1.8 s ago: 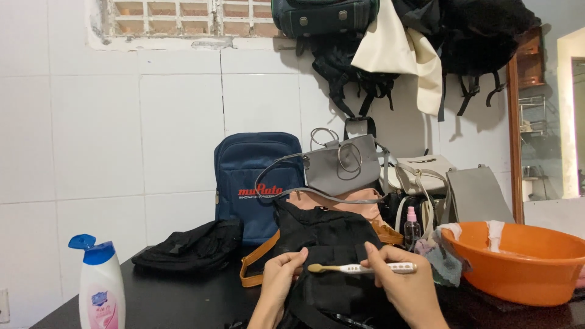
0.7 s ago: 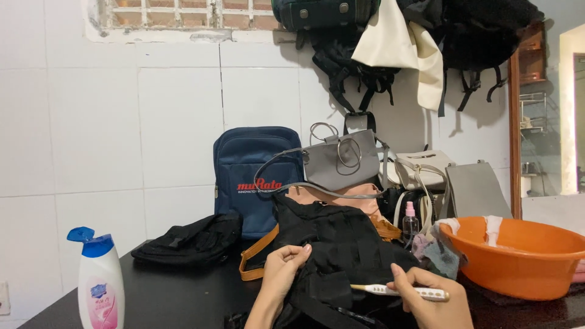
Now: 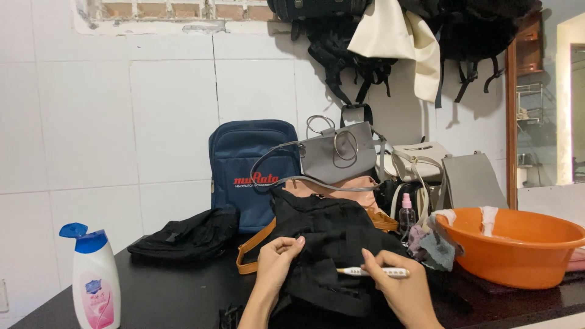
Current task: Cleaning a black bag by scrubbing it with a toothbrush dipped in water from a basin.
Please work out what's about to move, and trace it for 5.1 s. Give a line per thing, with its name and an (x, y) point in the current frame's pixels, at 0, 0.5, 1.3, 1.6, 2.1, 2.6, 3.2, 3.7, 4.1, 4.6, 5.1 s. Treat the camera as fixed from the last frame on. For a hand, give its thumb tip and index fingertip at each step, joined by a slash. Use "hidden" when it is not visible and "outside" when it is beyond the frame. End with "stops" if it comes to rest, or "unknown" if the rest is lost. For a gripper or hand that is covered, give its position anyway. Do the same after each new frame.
white toothbrush: (360, 271) (373, 273) (375, 266) (368, 272) (379, 263) (375, 265) (371, 271) (379, 264) (374, 271) stops
right hand: (365, 254)/(379, 283) (382, 248)/(386, 284) (389, 248)/(382, 279) (381, 254)/(371, 274) (390, 247)/(380, 272) (391, 244)/(377, 269) (384, 247)/(380, 280) (390, 246)/(380, 272) (386, 247)/(384, 279) (384, 248)/(388, 285) (383, 248)/(388, 284)

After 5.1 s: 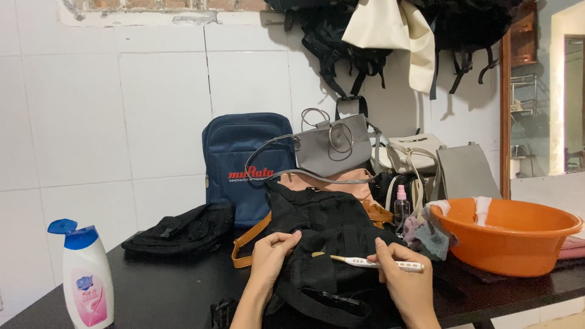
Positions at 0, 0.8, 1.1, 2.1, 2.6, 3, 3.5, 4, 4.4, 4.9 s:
white toothbrush: (367, 262) (367, 263) (365, 259) hidden hidden hidden (372, 260) (361, 260) (380, 259) (403, 290)

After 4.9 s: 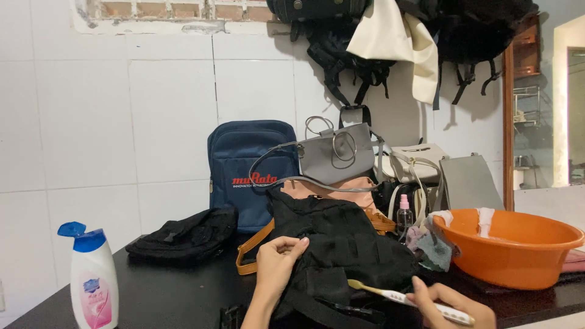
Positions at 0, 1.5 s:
white toothbrush: (407, 299) (480, 283)
left hand: (308, 239)/(307, 247) (282, 239)/(283, 249)
right hand: (410, 282)/(406, 311) (482, 278)/(472, 288)

